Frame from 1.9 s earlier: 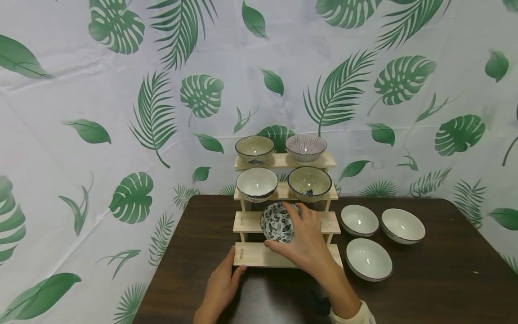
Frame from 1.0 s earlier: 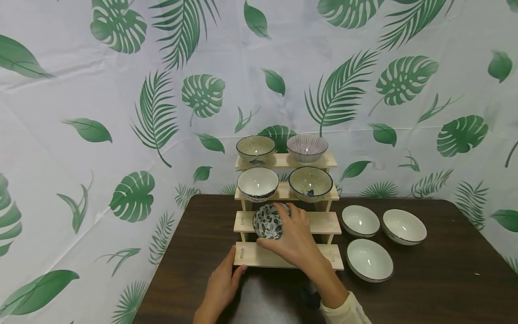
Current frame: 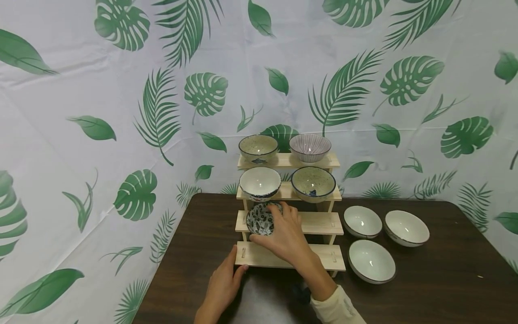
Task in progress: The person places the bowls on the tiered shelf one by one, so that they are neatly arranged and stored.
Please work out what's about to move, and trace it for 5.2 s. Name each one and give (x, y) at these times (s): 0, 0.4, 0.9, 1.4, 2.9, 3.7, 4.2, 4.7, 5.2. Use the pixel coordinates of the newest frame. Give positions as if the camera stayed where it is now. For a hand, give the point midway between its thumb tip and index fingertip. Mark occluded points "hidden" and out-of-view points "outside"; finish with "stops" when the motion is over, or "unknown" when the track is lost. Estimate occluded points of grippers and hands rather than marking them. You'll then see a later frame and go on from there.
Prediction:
right hand: (261, 221) (257, 219) (253, 218) (252, 220) (270, 232) (292, 232) (309, 231) (326, 229) (337, 228)

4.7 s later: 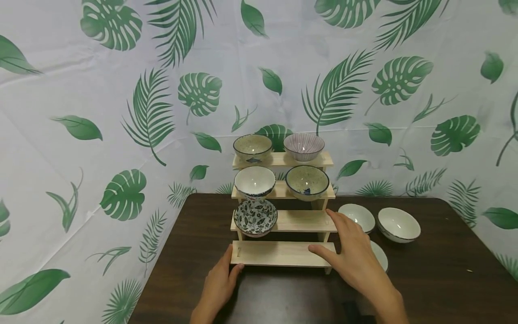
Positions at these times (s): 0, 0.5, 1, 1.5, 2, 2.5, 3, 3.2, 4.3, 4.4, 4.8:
right hand: (320, 227) (331, 226) (341, 223) (346, 224) (348, 229) (352, 231) (358, 237) (361, 240) (359, 252) stops

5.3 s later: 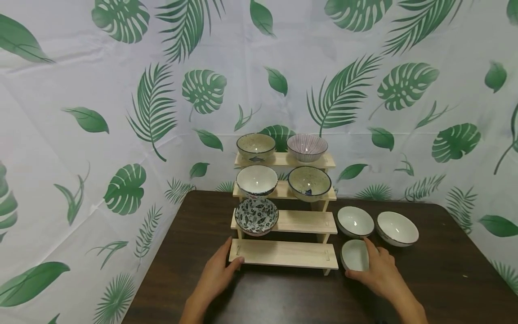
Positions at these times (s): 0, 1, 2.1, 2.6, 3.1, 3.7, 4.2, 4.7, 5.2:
white bowl with dark rim: (361, 257) (361, 256) (354, 240) (350, 234) (348, 230) (342, 226) (337, 224) (331, 223) (325, 224)
left hand: (239, 246) (237, 231) (237, 223) stops
right hand: (357, 253) (360, 251) (351, 230) (349, 223) (347, 218) (341, 215) (335, 214) (329, 213) (324, 214)

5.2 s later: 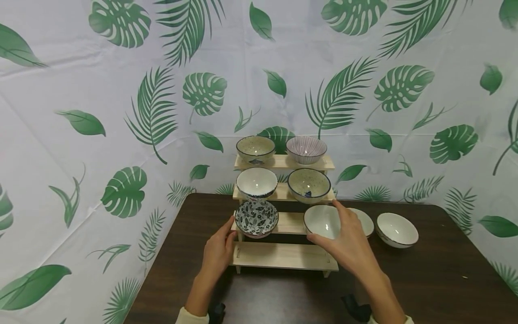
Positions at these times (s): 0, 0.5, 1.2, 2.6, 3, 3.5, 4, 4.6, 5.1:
white bowl with dark rim: (325, 224) (320, 224) (316, 222) (310, 218) stops
left hand: (237, 224) (237, 224) (237, 223) (238, 222) (238, 222) (238, 222) (237, 221) (234, 199) (237, 193)
right hand: (324, 214) (318, 216) (315, 215) (307, 217) (305, 217) (306, 218) (318, 217) (367, 211) (378, 213)

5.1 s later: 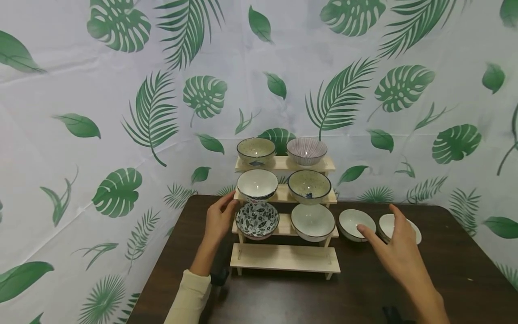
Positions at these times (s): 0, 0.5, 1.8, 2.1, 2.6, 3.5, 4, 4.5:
right hand: (380, 214) (379, 218) (371, 221) (367, 222) (361, 223) (358, 225) stops

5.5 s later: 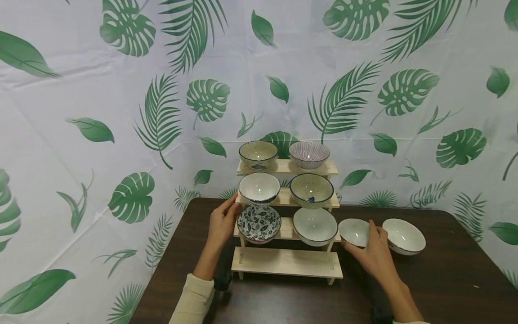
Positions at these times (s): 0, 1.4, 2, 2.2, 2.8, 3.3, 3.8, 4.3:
white bowl with dark rim: (357, 234) (366, 245) (364, 252) (364, 254) (358, 264) (349, 271) (339, 275) (320, 278)
right hand: (360, 231) (371, 242) (371, 250) (369, 252) (363, 262) (354, 270) (344, 273) (324, 276)

